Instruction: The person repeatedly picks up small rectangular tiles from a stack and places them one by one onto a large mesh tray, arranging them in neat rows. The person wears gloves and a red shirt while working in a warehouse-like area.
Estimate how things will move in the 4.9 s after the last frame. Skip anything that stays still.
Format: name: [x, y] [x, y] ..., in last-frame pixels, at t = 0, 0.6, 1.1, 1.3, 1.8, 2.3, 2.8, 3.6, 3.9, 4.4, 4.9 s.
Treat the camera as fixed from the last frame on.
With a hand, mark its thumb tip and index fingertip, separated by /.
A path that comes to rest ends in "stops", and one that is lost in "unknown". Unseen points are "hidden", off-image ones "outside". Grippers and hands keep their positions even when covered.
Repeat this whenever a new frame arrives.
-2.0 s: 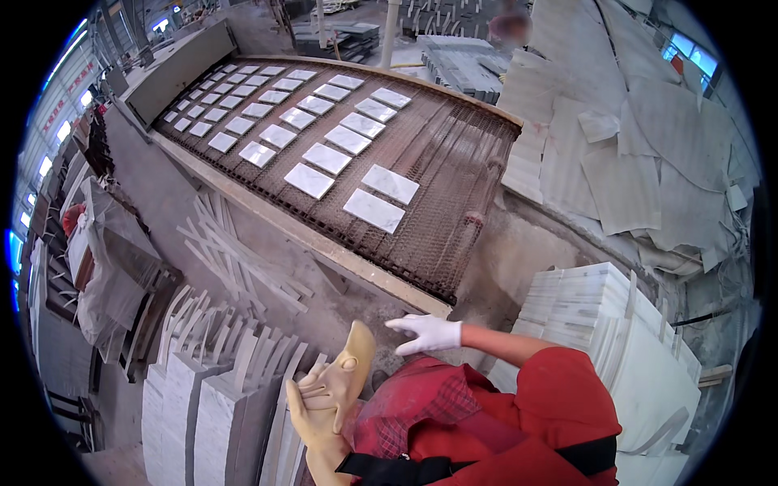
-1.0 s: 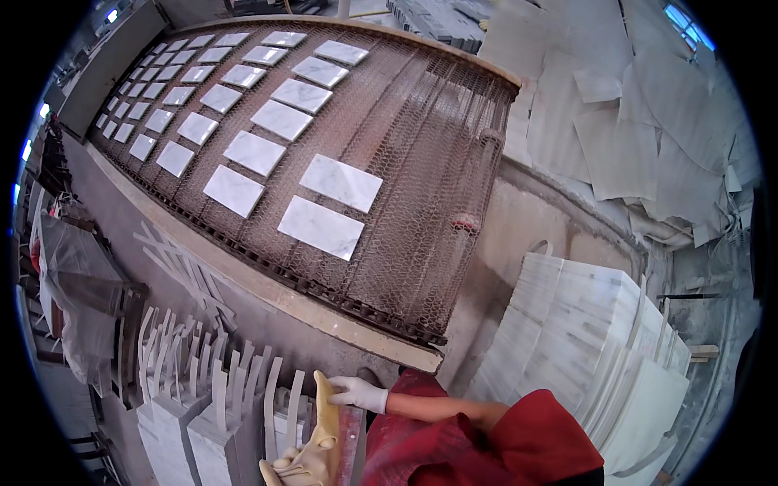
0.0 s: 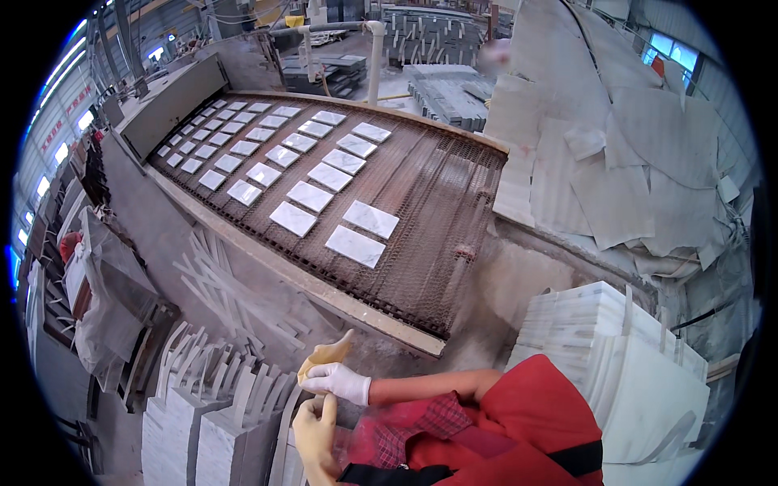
long white foam strips: [293, 463] [293, 463] [293, 463] [293, 463] [293, 463] [293, 463] [293, 463] [293, 463] [293, 463] [293, 463] [310, 468]
left hand: [328, 398]/[325, 406] [328, 388]/[333, 392] [379, 394]/[376, 406] [386, 391]/[381, 402] [415, 371]/[411, 356] [377, 400]/[373, 391] unknown
right hand: [301, 383]/[303, 390] [319, 387]/[309, 390] [268, 347]/[262, 338] [266, 329]/[261, 316] [310, 255]/[315, 225] [351, 262]/[349, 233] [366, 231]/[369, 204] [354, 285]/[343, 259] [336, 406]/[304, 389] [311, 423]/[285, 415] [319, 422]/[310, 416]

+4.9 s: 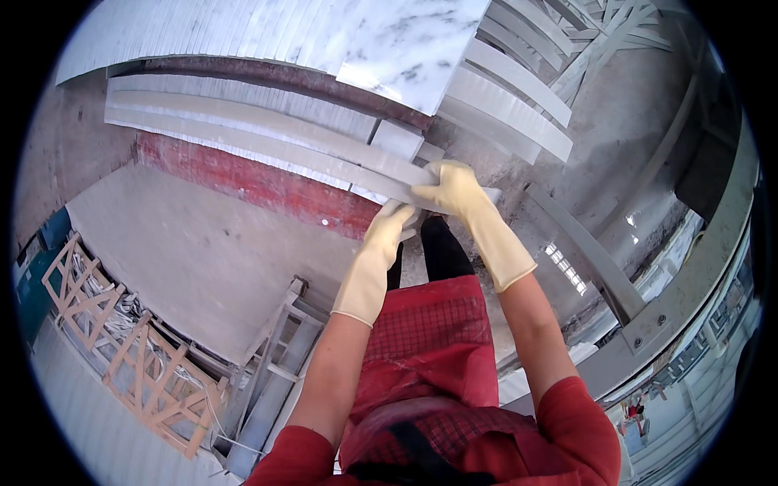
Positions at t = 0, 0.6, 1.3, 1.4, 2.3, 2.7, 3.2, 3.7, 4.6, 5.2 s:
long white foam strips: [304, 148] [277, 212] [505, 49] [705, 106] hidden hidden hidden hidden hidden hidden
stack of white marble tiles: [394, 146] [394, 146] [394, 146] [394, 146] [394, 146] [393, 179] [409, 183] [429, 184] [458, 448] [660, 454]
left hand: [411, 205]/[410, 195] [265, 225]/[288, 190] unknown
right hand: [413, 193]/[420, 162] [427, 317]/[415, 283] [496, 328]/[513, 301] [533, 308]/[550, 281] [418, 167]/[439, 136] [405, 159]/[421, 138] [423, 170]/[442, 158] [443, 169]/[436, 152] [469, 435]/[532, 344] [667, 461]/[682, 403]

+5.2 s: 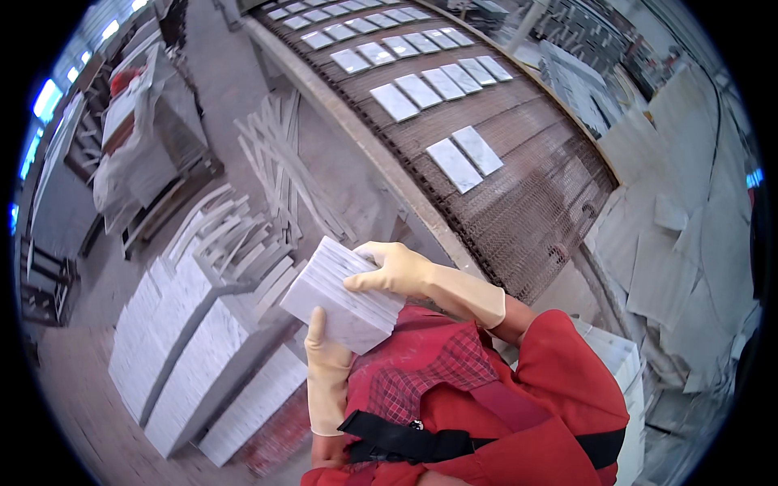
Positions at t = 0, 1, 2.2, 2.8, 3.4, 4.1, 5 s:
stack of white marble tiles: [344, 295] [439, 207] [396, 255] [390, 263] [391, 262] [388, 265] [462, 224]
left hand: [312, 310]/[334, 283] [400, 215]/[417, 223] [374, 249]/[382, 250] [368, 258]/[376, 259] [371, 257]/[379, 261] [369, 258]/[372, 259] [458, 230]/[445, 230]
right hand: [346, 287]/[348, 263] [457, 196]/[457, 190] [484, 153]/[494, 121] [499, 136]/[508, 110] [507, 134]/[513, 110] [525, 121]/[531, 99] [478, 228]/[469, 220]

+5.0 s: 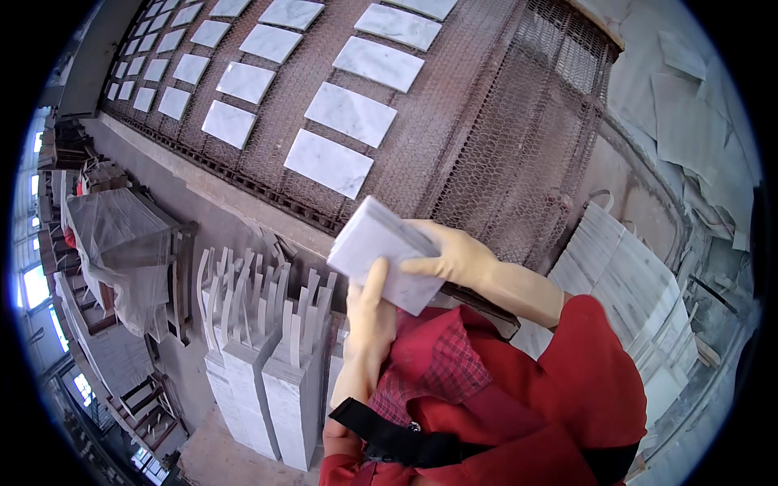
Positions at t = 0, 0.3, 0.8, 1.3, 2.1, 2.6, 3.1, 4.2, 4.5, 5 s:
stack of white marble tiles: [384, 255] [452, 227] [450, 212] stops
white marble tile: hidden hidden hidden [458, 174] [474, 161] stops
white marble tile: hidden hidden hidden hidden hidden [442, 203] [482, 116] [496, 56] stops
left hand: [383, 265]/[376, 249] [403, 274]/[401, 249] [359, 292]/[365, 270] [355, 298]/[361, 276] [351, 295]/[358, 277] [356, 303]/[362, 285] [345, 303]/[346, 289] [326, 260]/[303, 267] [329, 257]/[307, 264] [338, 243]/[310, 255]
right hand: [400, 268]/[398, 224] [461, 234]/[462, 201] [449, 246]/[449, 190] [462, 207]/[460, 143] [492, 124]/[489, 80] [448, 242]/[439, 193] [487, 153]/[485, 88] outside outside [462, 69]/[456, 44]

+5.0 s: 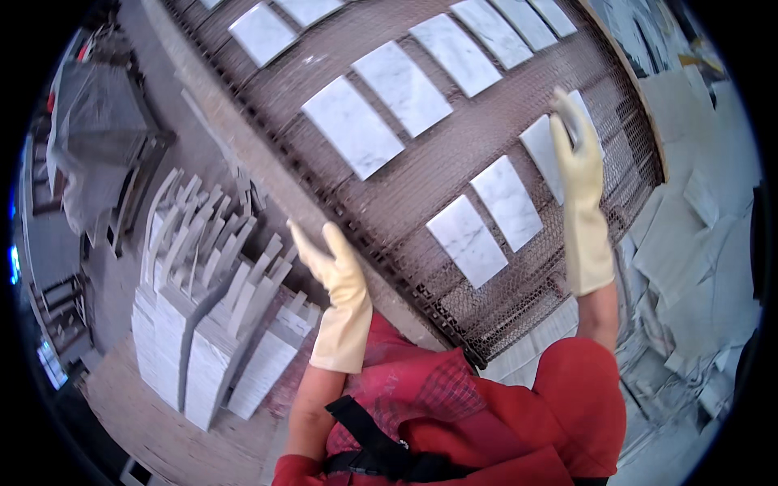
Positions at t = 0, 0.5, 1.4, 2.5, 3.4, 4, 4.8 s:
stack of white marble tiles: hidden [260, 362] [275, 341] [297, 351] [401, 344] [489, 310] [495, 300]
left hand: [328, 226]/[288, 225] [320, 283]/[298, 270] [280, 326]/[271, 321] [312, 346]/[308, 337] [339, 322]/[347, 284] [251, 156]/[226, 150] [277, 152]/[246, 152]
right hand: [548, 115]/[554, 88] [376, 293]/[353, 266] [351, 346]/[340, 332] [333, 356]/[332, 334] [433, 344]/[447, 285] [503, 311]/[504, 276] [484, 313]/[517, 273]

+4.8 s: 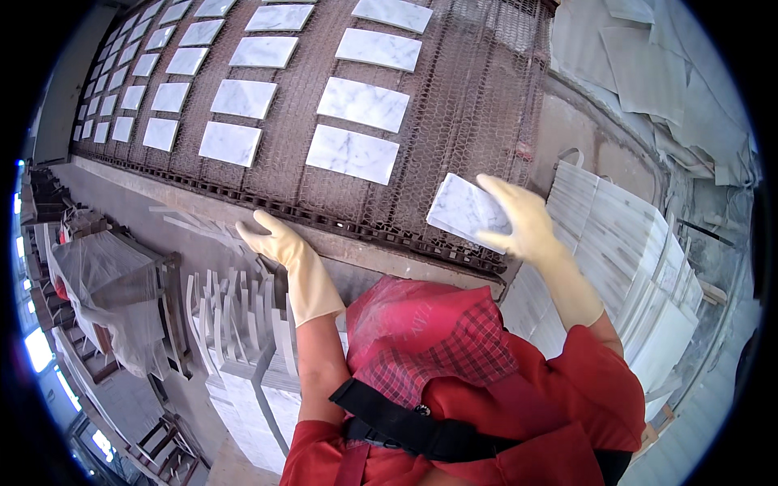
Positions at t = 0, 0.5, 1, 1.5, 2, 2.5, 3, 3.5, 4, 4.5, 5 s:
stack of white marble tiles: [472, 214] [466, 213] [466, 213] [466, 213] [466, 213] [466, 213] [466, 213] [466, 213] [466, 213] [466, 213] [446, 217]
white marble tile: hidden [466, 206] outside outside outside outside outside outside outside hidden hidden
left hand: [257, 211]/[238, 225] [263, 215]/[242, 229] [266, 226]/[244, 238] [270, 230]/[248, 242] [274, 231]/[250, 245] [276, 232]/[253, 244] [279, 230]/[255, 244] [284, 232]/[259, 244] [285, 230]/[260, 244] [282, 222]/[255, 237] [285, 218]/[257, 234]
right hand: [482, 234]/[483, 184] [479, 249]/[473, 178] [426, 26]/outside [412, 1]/outside outside [389, 36]/[392, 8] [392, 28]/[391, 2] [406, 9]/outside [381, 76]/[372, 42] [387, 89]/[380, 46] [460, 243]/[452, 185]

